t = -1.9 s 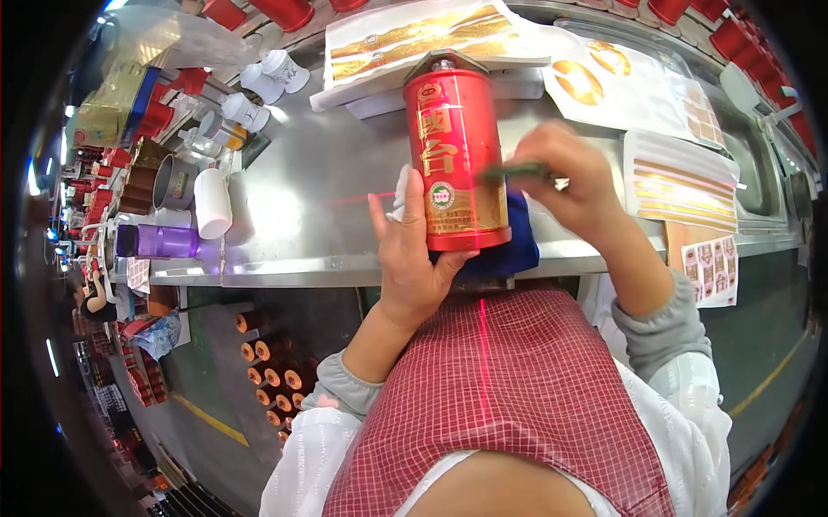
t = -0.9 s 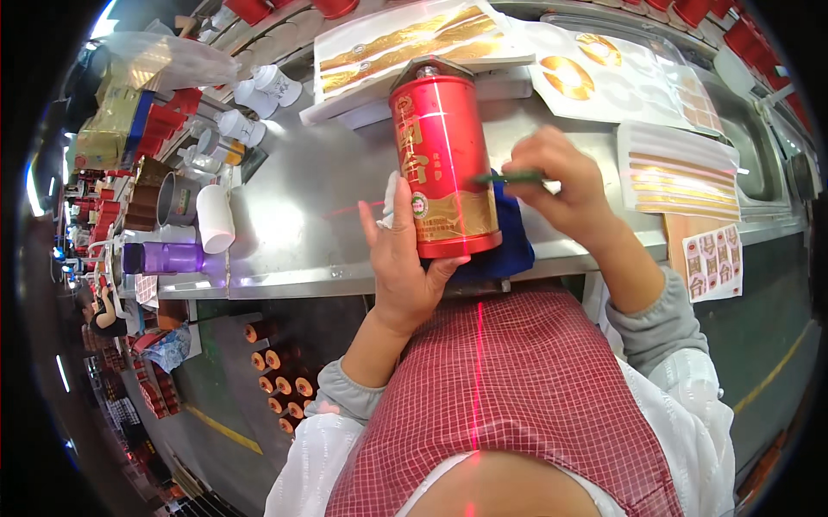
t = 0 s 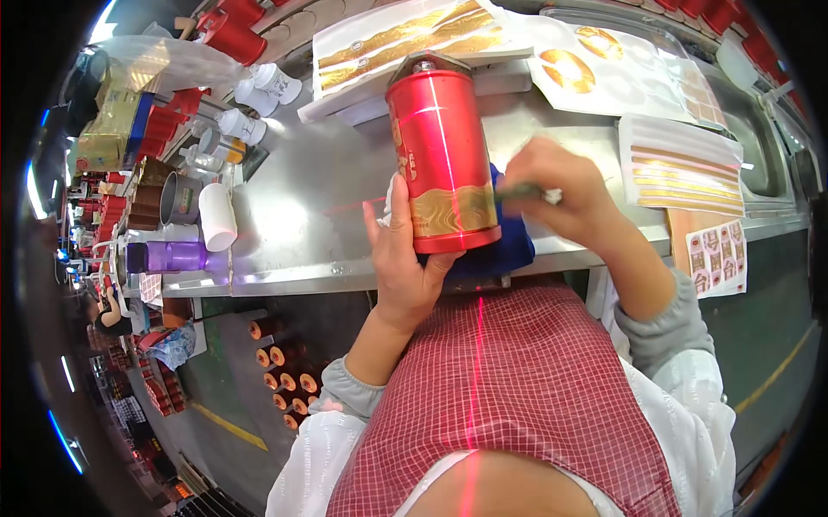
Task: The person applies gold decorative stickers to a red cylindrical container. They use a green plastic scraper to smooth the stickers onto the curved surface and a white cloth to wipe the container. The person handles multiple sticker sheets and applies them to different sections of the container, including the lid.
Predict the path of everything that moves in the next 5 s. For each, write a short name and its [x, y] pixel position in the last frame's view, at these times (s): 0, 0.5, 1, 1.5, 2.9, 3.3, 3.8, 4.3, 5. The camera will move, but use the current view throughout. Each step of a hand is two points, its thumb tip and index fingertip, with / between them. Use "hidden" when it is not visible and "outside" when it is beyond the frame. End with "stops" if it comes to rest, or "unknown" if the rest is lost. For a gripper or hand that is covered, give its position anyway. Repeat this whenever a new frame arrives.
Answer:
green plastic scraper: [520, 193] [518, 197] [510, 201] [511, 193] [536, 180] [549, 191] [479, 185] [534, 180] [550, 189]
small white cloth: [389, 202] [387, 210] [383, 211] [389, 207] [448, 220] [438, 229] [402, 212] [387, 205] [381, 199]
wide wavy gold sticker: [454, 211] [453, 211] [449, 208] [451, 212] [473, 208] [465, 209] [450, 215] stops
left hand: [468, 254]/[393, 180] [467, 254]/[393, 181] [459, 251]/[390, 183] [464, 258]/[390, 183] [463, 268]/[464, 228] [455, 266]/[457, 247] [425, 243]/[402, 201] [458, 254]/[399, 186] [461, 247]/[398, 186]
right hand: [508, 203]/[507, 180] [515, 216]/[514, 195] [508, 208]/[504, 187] [507, 212]/[510, 189] [532, 187]/[543, 180] [542, 197]/[552, 192] [475, 193]/[475, 169] [529, 178]/[530, 162] [548, 182]/[550, 171]

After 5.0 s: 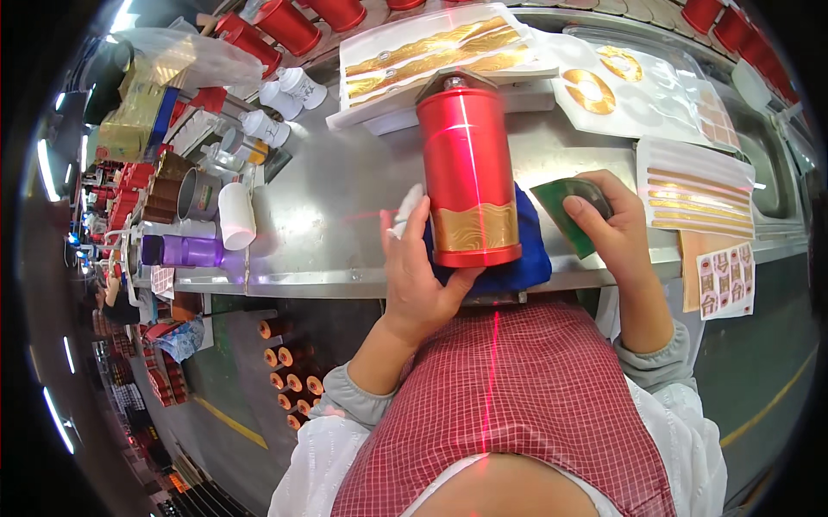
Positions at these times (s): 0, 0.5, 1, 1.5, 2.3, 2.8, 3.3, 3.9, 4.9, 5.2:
green plastic scraper: [569, 209] [567, 211] [563, 213] [567, 213] [550, 206] [535, 213] [571, 238] [576, 232] hidden hidden
small white cloth: [406, 211] [407, 211] [414, 175] [505, 169] [482, 166] [394, 214] [409, 205] [413, 198] [400, 210] [441, 209]
wide wavy gold sticker: [475, 227] [477, 229] [484, 227] [514, 234] [514, 234] [471, 229] [498, 225] [488, 223] stops
left hand: [482, 262]/[423, 199] [491, 269]/[430, 195] [450, 226]/[448, 162] [509, 231]/[548, 182] [496, 229]/[523, 172] [466, 269]/[417, 201] [482, 269]/[440, 195] [469, 256]/[439, 179] [478, 273]/[425, 204] [522, 260]/[491, 232]
right hand: [568, 203]/[570, 192] [565, 204]/[565, 186] [561, 206]/[561, 189] [559, 209]/[560, 190] [544, 199]/[540, 181] [525, 211]/[517, 191] [555, 227]/[548, 207] [567, 220]/[562, 202] [554, 215]/[557, 215] [525, 243]/[524, 236]

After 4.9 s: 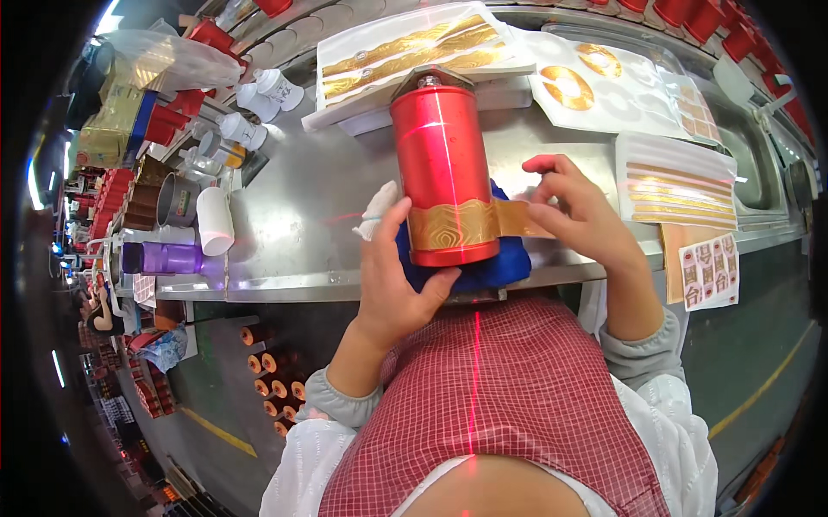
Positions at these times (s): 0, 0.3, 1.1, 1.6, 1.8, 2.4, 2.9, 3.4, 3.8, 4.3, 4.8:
green plastic scraper: hidden hidden [494, 243] [543, 210] hidden hidden hidden hidden hidden hidden hidden
small white cloth: [376, 209] [417, 207] [375, 218] [399, 234] [432, 242] [411, 219] [419, 210] [454, 232] [398, 222] [399, 222] [387, 215]
wide wavy gold sticker: [471, 222] [466, 225] [408, 237] [415, 253] [473, 231] [470, 221] [480, 220] [485, 218] [460, 223] [458, 226] [452, 225]
left hand: [457, 271]/[401, 203] [501, 256]/[468, 229] [398, 249]/[388, 213] [445, 297]/[412, 226] [477, 306]/[433, 232] [464, 264]/[409, 205] [471, 254]/[439, 189] [458, 262]/[470, 214] [461, 262]/[415, 203] [466, 271]/[430, 206] [439, 265]/[419, 210]
right hand: [533, 211]/[536, 211] [503, 238]/[502, 232] [517, 263]/[514, 249] [543, 221]/[533, 196] [539, 227]/[517, 213] [526, 220]/[521, 224] [518, 213]/[512, 223] [501, 218]/[496, 220] [499, 218]/[502, 225] [487, 265]/[491, 200] [489, 261]/[491, 200]

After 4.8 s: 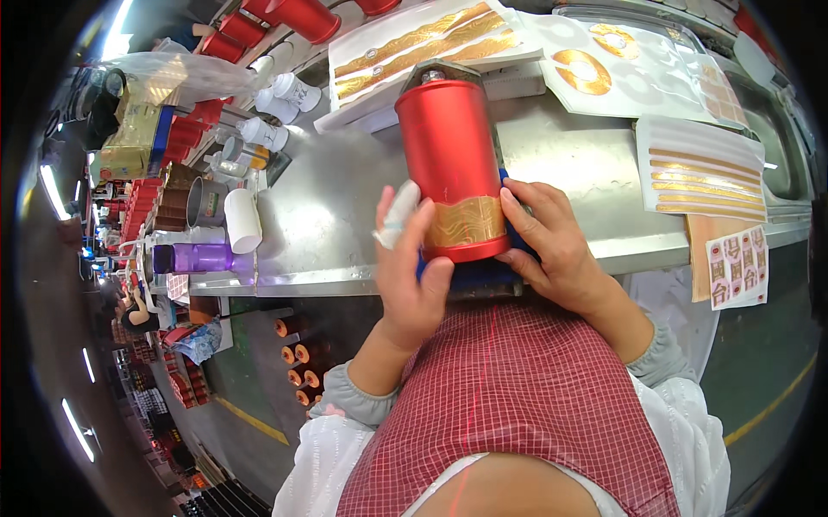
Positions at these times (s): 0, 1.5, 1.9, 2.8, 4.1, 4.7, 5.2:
green plastic scraper: hidden [497, 230] [498, 168] [475, 209] [464, 173] [487, 226] [511, 191]
small white cloth: [397, 213] [399, 196] [398, 201] [400, 196] [407, 200] [403, 203] [402, 208]
left hand: [450, 262]/[429, 208] [484, 261]/[405, 177] [477, 255]/[408, 180] [486, 253]/[418, 173] [496, 253]/[421, 181] [493, 255]/[413, 178] [488, 260]/[413, 182]
right hand: [506, 256]/[503, 194] [492, 203]/[489, 182] [502, 180]/[493, 164] [484, 210]/[482, 189] [472, 202]/[471, 181] [493, 226]/[489, 203] [509, 226]/[505, 211]

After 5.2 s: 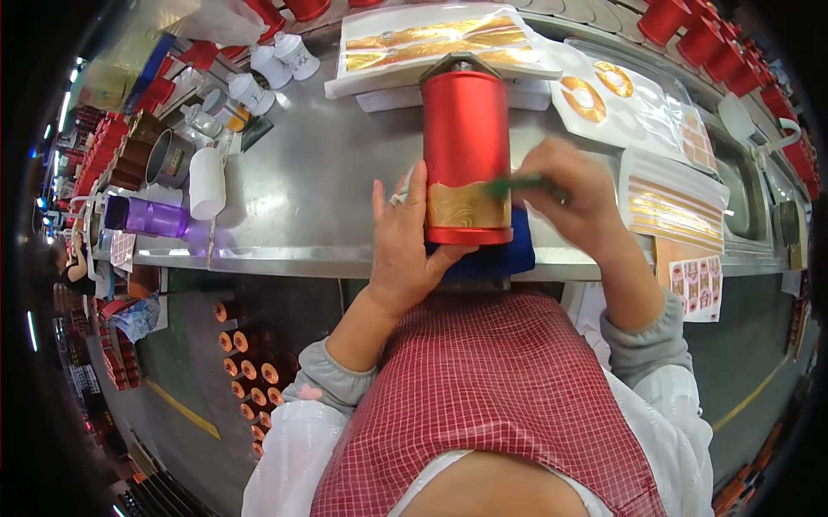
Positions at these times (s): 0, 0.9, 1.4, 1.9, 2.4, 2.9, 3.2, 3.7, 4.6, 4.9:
green plastic scraper: [523, 187] [503, 249] [517, 230] [529, 175] [527, 167] [524, 154] [516, 183] hidden hidden hidden
small white cloth: [402, 189] [407, 181] [404, 193] [415, 243] [461, 191] [402, 183] [401, 181] hidden hidden hidden
wide wavy gold sticker: [467, 206] [469, 211] [467, 210] [465, 208] [464, 209] [464, 210] [461, 209] [454, 207] stops
left hand: [480, 252]/[418, 165] [484, 253]/[417, 162] [477, 254]/[411, 165] [455, 270]/[441, 239] [488, 248]/[492, 202] [477, 248]/[422, 170] [470, 244]/[412, 166] [451, 243]/[401, 170] stops
right hand: [514, 220]/[516, 204] [511, 242]/[512, 222] [511, 234]/[515, 217] [522, 179]/[530, 177] [519, 184]/[524, 171] [510, 195]/[516, 177] [511, 193]/[515, 177] [664, 181]/[672, 152] [664, 168]/[667, 164] [663, 172]/[663, 157]

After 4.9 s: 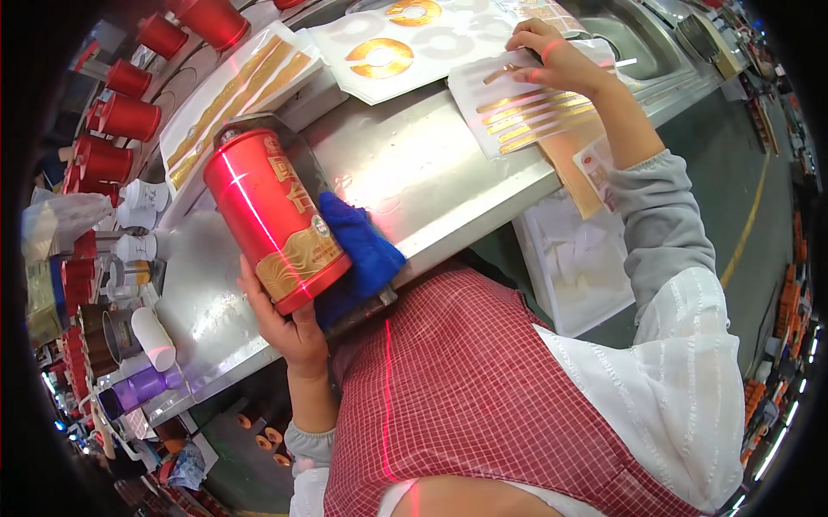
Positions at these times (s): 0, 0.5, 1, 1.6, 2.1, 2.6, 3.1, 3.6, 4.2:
thin gold sticker strip: [514, 67] [510, 65] [506, 67] [508, 77] [500, 76] [512, 74] [514, 82] [514, 61] [363, 270]
right hand: [517, 66]/[508, 51] [515, 66]/[517, 56] [530, 71]/[513, 63] [521, 81]/[509, 70] [517, 74]/[518, 69] [529, 71]/[516, 61] [524, 83]/[510, 73] [525, 65]/[522, 61] [418, 230]/[396, 202]

